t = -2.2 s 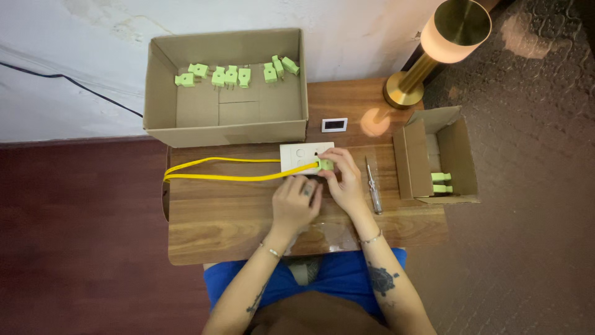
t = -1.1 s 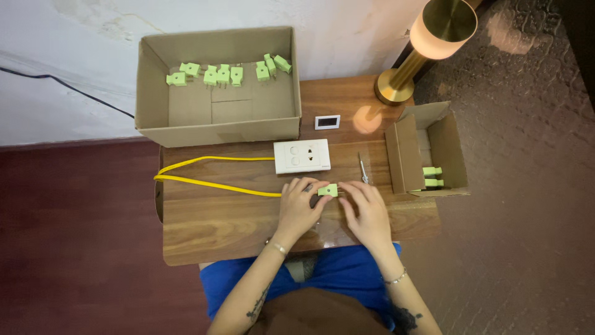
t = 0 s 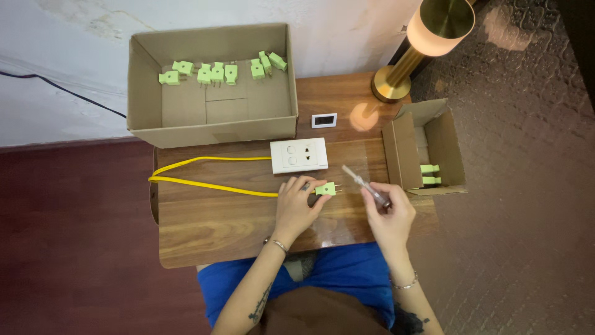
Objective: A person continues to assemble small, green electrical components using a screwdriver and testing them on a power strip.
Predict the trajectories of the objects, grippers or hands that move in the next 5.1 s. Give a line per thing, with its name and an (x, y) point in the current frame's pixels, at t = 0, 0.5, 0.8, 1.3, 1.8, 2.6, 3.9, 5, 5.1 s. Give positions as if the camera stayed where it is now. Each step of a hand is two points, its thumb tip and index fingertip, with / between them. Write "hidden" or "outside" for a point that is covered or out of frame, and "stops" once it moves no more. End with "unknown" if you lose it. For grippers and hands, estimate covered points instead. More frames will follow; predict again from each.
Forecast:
clear-handled screwdriver: (366, 187) (353, 183) (347, 181) (342, 178) (341, 178) (344, 181) (338, 181) (341, 184) (342, 185)
right hand: (360, 190)/(368, 188) (340, 183)/(344, 178) (335, 183)/(337, 177) (330, 181)/(333, 179) (337, 181)/(328, 182) (332, 183)/(334, 178) (332, 185)/(325, 170) (326, 188)/(333, 172) (325, 189)/(332, 178)

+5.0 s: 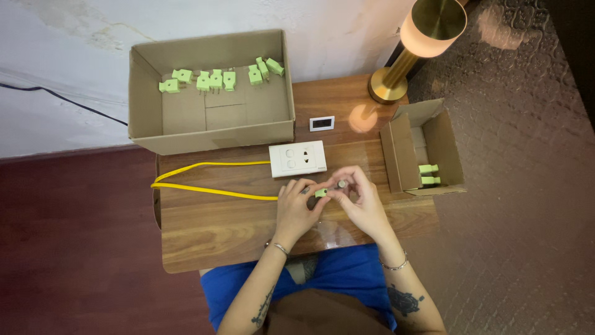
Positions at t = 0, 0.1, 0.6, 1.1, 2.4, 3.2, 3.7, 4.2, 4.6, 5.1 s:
right hand: (325, 191)/(331, 174) (324, 191)/(330, 181) (325, 190)/(323, 174) (327, 189)/(325, 184) (327, 191)/(329, 167) (337, 183)/(331, 164) (332, 184)/(327, 178) (325, 193)/(329, 176) (334, 185)/(327, 175) (326, 192)/(334, 181)

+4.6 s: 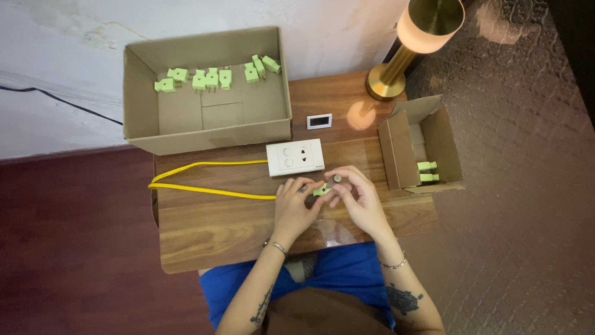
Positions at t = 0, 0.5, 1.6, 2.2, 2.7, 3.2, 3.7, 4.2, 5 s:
clear-handled screwdriver: (334, 181) (337, 186) (334, 182) (335, 185) (336, 182) (335, 185) (332, 182) (333, 188) (367, 176)
right hand: (332, 183)/(325, 173) (323, 191)/(332, 179) (328, 185)/(321, 175) (320, 194)/(321, 170) (329, 184)/(329, 176) (320, 196)/(325, 170) (333, 183)/(322, 173) (321, 192)/(325, 181) (367, 181)/(373, 178)

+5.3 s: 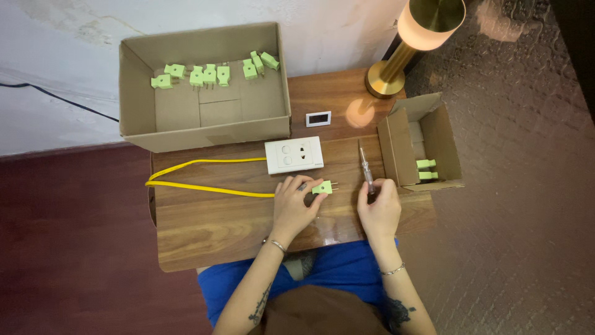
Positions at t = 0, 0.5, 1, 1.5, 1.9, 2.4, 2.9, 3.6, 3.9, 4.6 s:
green plug cover: hidden hidden hidden hidden hidden hidden hidden (326, 188) (334, 176) (330, 178)
left hand: (323, 194)/(320, 182) (323, 194)/(320, 181) (322, 195)/(321, 179) (321, 208)/(320, 191) (318, 200)/(319, 184) (303, 200)/(306, 184) (302, 198)/(303, 197) stops
right hand: (365, 184)/(372, 185) (346, 191)/(344, 186) (340, 190)/(336, 181) (342, 187)/(338, 180) (325, 196)/(325, 185) (323, 201)/(323, 188) (322, 203)/(321, 187) (327, 197)/(327, 181) (334, 183)/(336, 167) (335, 183)/(327, 175)

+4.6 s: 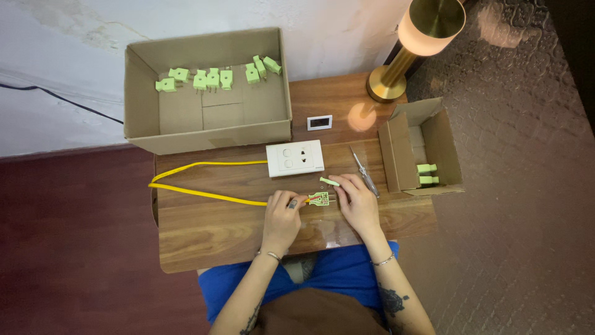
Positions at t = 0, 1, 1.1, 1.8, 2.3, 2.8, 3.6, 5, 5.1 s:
brass plug pin: (332, 200) (332, 200) (332, 200) (332, 200) (332, 200) (332, 200) (331, 201) (335, 188) (335, 188)
right hand: (335, 187)/(327, 179) (337, 192)/(330, 185) (336, 194)/(330, 190) (333, 195)/(331, 195) (335, 194)/(333, 193) (341, 190)/(337, 185) (331, 205)/(330, 201) (325, 204)/(325, 192) (325, 204)/(325, 192)

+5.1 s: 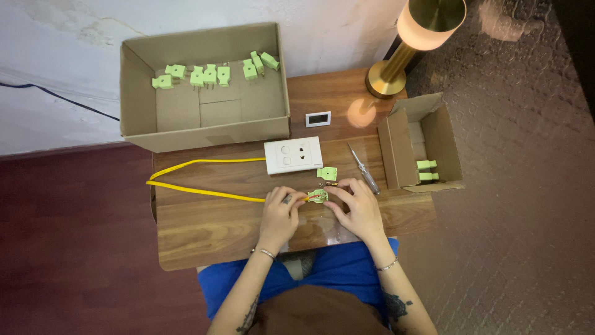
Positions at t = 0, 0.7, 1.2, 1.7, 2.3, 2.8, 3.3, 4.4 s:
brass plug pin: (334, 185) (334, 185) (334, 185) (334, 185) (333, 186) (333, 186) (330, 196) (328, 198)
left hand: (301, 199)/(303, 198) (296, 180)/(295, 181) (289, 182)/(291, 181) (311, 197)/(307, 191) (318, 202)/(313, 190) stops
right hand: (323, 201)/(323, 189) (323, 202)/(324, 190) (322, 201)/(324, 190) (323, 201)/(324, 190) (336, 190)/(334, 187) (336, 189)/(336, 187) (332, 195)/(333, 195) (328, 198)/(328, 200)

